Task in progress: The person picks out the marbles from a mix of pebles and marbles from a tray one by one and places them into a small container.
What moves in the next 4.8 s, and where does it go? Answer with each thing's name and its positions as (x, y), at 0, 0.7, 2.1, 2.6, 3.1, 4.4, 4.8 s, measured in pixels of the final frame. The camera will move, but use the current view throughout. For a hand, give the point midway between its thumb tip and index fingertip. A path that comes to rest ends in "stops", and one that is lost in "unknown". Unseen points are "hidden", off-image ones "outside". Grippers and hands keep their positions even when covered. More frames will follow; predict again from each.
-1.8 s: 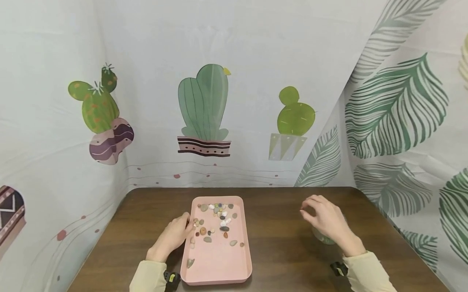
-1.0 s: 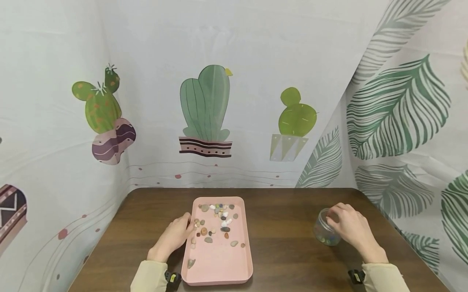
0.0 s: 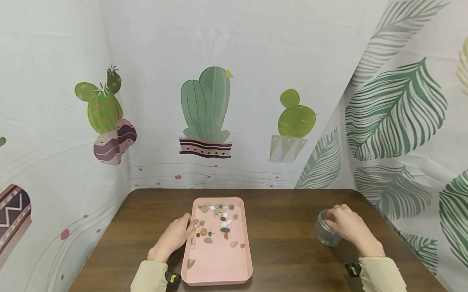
green glass marble: (221, 207) (221, 207) (221, 207) hidden hidden (242, 207) (263, 213)
right hand: (329, 221) (292, 203) (225, 204) (223, 207) (223, 209) (243, 209) (264, 215)

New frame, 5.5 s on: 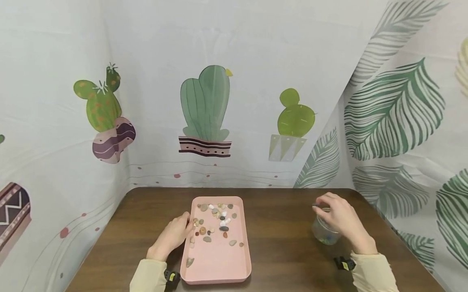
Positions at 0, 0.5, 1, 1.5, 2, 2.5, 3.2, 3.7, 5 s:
right hand: (317, 209) (329, 216) (330, 219) (328, 220) (325, 218) (322, 206) (269, 198) (236, 200) (224, 208)

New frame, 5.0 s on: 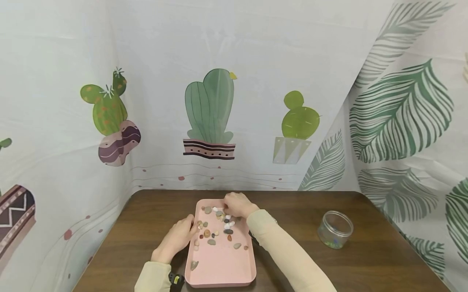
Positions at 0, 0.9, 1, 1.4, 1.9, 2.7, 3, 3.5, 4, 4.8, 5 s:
right hand: (228, 211) (235, 207) (239, 206) (252, 209) (272, 212) (315, 212) (328, 215) (336, 222) (336, 225) (334, 218) (328, 213)

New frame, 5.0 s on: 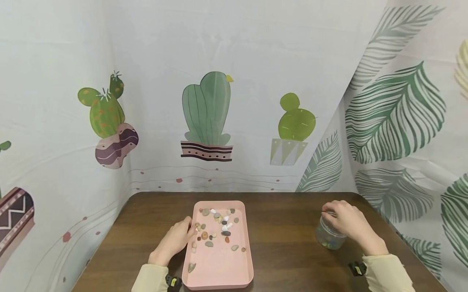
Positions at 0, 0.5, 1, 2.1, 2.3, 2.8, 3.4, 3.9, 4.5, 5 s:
red glass marble: (201, 210) (201, 210) (201, 210) hidden hidden hidden (207, 207) (225, 207) (263, 221) (295, 221)
right hand: (324, 214) (285, 210) (245, 214) (204, 211) (203, 213) (201, 214) (209, 213) (226, 213) (265, 226) (296, 224)

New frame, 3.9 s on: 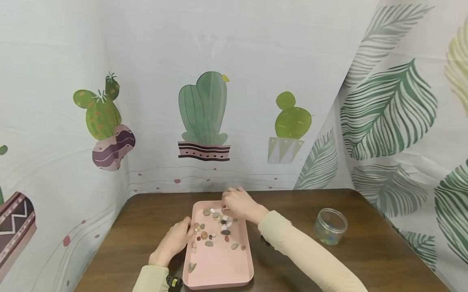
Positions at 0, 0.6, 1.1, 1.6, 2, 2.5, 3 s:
red glass marble: (224, 207) (262, 220) (293, 218) hidden hidden hidden hidden
right hand: (225, 213) (263, 224) (294, 222) (320, 218) (331, 220) (330, 221) unknown

